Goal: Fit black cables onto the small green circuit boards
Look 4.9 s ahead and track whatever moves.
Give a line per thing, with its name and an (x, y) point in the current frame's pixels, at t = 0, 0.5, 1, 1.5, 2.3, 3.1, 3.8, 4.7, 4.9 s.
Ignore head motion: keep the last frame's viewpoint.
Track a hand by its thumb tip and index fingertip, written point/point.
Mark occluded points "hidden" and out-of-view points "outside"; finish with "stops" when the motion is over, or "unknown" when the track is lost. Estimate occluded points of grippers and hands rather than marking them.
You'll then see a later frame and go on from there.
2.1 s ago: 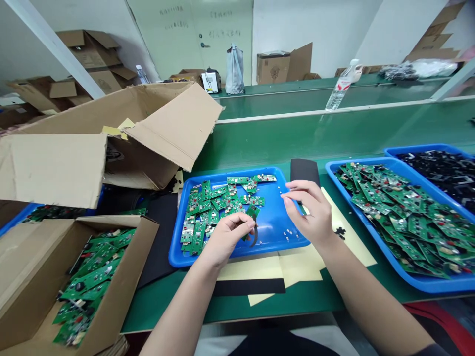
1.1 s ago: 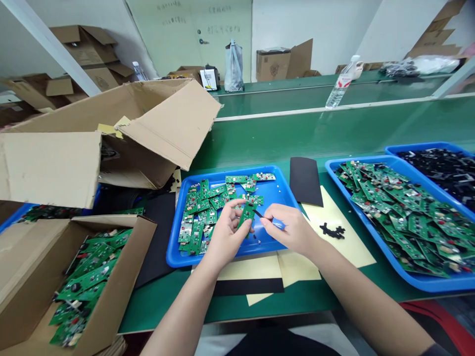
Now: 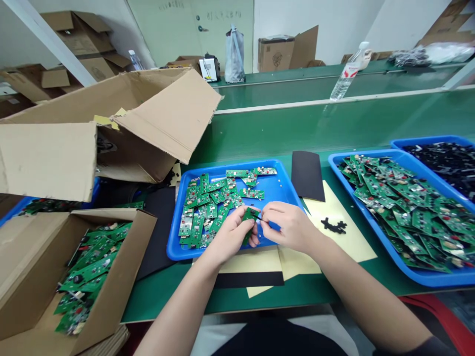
small green circuit board: (249, 223) (250, 224) (250, 225) (254, 224) (254, 222) (256, 213) (249, 210) (251, 215) (252, 214)
thin black strip: (258, 219) (258, 215) (258, 216) (258, 214) (262, 202) (261, 204) (262, 215) (258, 219) (259, 218)
left hand: (258, 221)/(260, 219) (257, 217)/(259, 222) (256, 214)/(255, 225) (258, 215)/(255, 229) (257, 211)/(254, 226) (258, 217)/(266, 204) (254, 217)/(256, 198) (250, 218)/(258, 203) (253, 218)/(257, 203)
right hand: (263, 220)/(267, 232) (263, 221)/(269, 233) (263, 220)/(268, 232) (265, 212)/(267, 221) (272, 203)/(268, 200) (265, 204)/(265, 200) (265, 218)/(259, 219) (267, 225)/(254, 207) (264, 227)/(255, 211)

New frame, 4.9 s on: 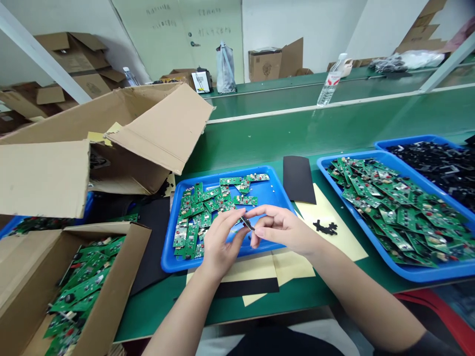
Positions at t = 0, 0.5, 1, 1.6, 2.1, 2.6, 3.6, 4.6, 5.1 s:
small green circuit board: (243, 222) (244, 224) (250, 228) (251, 225) (253, 226) (251, 226) (256, 232) (257, 250) (253, 225)
thin black strip: (249, 225) (250, 227) (254, 229) (253, 225) (255, 222) (253, 221) (256, 224) (260, 232) (258, 225)
left hand: (245, 226)/(248, 211) (248, 228)/(250, 213) (250, 232)/(257, 216) (252, 234)/(258, 211) (253, 235)/(255, 209) (251, 234)/(251, 210) (257, 240)/(257, 215) (261, 251)/(271, 251) (251, 230)/(255, 218)
right hand: (254, 234)/(246, 219) (257, 233)/(257, 228) (260, 232)/(257, 231) (259, 222)/(255, 222) (261, 217)/(257, 223) (262, 222)/(261, 229) (264, 217)/(258, 223) (269, 223)/(250, 223) (268, 206)/(267, 222)

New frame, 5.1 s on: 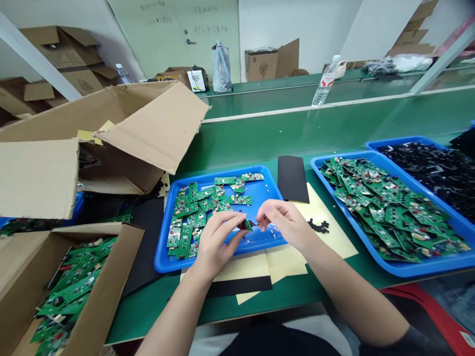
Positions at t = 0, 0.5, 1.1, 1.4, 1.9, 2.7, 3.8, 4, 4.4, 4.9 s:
small green circuit board: (246, 224) (244, 225) (245, 227) (247, 228) (246, 228) (246, 230) (248, 231) (248, 234) (246, 240) (242, 240)
right hand: (260, 206)/(259, 221) (248, 233)/(256, 236) (249, 231)/(256, 237) (249, 232)/(258, 239) (249, 230)/(255, 238) (250, 223)/(251, 228) (253, 227)/(257, 232) (254, 226)/(256, 232) (251, 221)/(261, 229) (252, 222)/(251, 225)

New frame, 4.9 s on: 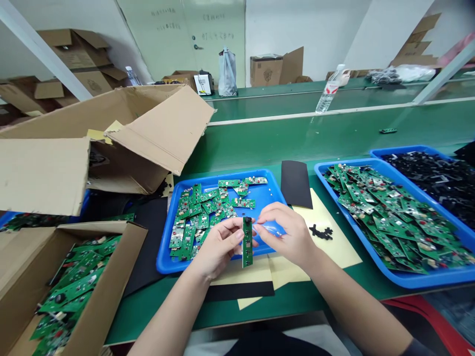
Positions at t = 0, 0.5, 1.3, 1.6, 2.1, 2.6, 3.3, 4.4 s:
small green circuit board: (247, 242) (251, 243) (247, 246) (251, 249) (248, 240) (244, 234) (402, 199) hidden
left hand: (249, 234)/(253, 226) (252, 237)/(251, 223) (248, 234)/(254, 234) (252, 240)/(256, 235) (249, 228)/(252, 231) (246, 224)/(248, 224) (223, 213)/(223, 204) (192, 305)/(186, 298)
right hand: (257, 225)/(256, 228) (256, 226)/(257, 234) (256, 225)/(249, 219) (255, 227)/(247, 229) (251, 221)/(247, 224) (243, 215)/(240, 219) (391, 195)/(392, 197) (218, 308)/(205, 296)

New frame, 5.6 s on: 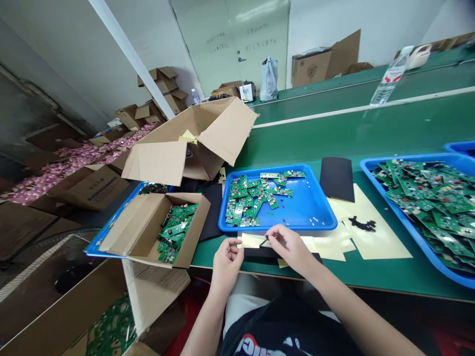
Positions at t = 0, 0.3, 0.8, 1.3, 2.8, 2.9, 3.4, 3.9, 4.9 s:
thin black strip: (265, 241) (274, 244) (345, 236) hidden (301, 145) (302, 140) (306, 132) (306, 129) (289, 146)
small green circuit board: hidden hidden hidden hidden (260, 162) (270, 150) (282, 153) (281, 155) (273, 147)
left hand: (244, 249)/(241, 245) (245, 249)/(247, 240) (281, 273)/(273, 241) (256, 218)/(253, 218) (259, 171)/(253, 162) (270, 162)/(260, 153) (287, 158)/(282, 147) (288, 156)/(287, 162) (289, 146)/(283, 154)
right hand: (270, 237)/(269, 241) (289, 233)/(289, 238) (386, 229)/(386, 229) unknown

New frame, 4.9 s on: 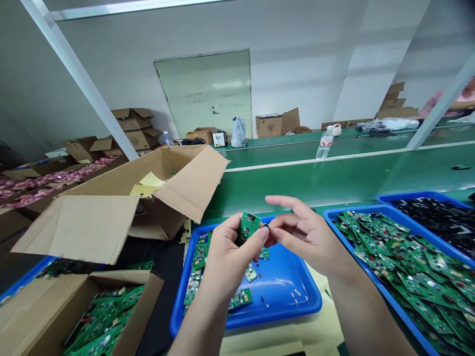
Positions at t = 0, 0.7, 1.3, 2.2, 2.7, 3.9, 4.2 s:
thin black strip: (267, 226) (266, 216) (289, 231) (291, 235) (292, 230) (274, 227) (312, 219)
small green circuit board: (249, 227) (243, 221) (254, 221) (258, 232) (259, 230) (259, 226) (259, 225)
left hand: (267, 228)/(261, 236) (256, 218)/(253, 228) (262, 222)/(270, 212) (263, 219)/(276, 213) (262, 217)/(275, 216) (281, 232)/(280, 257) (265, 226)/(276, 217)
right hand: (270, 233)/(263, 214) (276, 224)/(276, 229) (281, 227)/(278, 234) (281, 226)/(277, 236) (282, 222)/(276, 229) (282, 227)/(259, 211) (374, 236)/(436, 197)

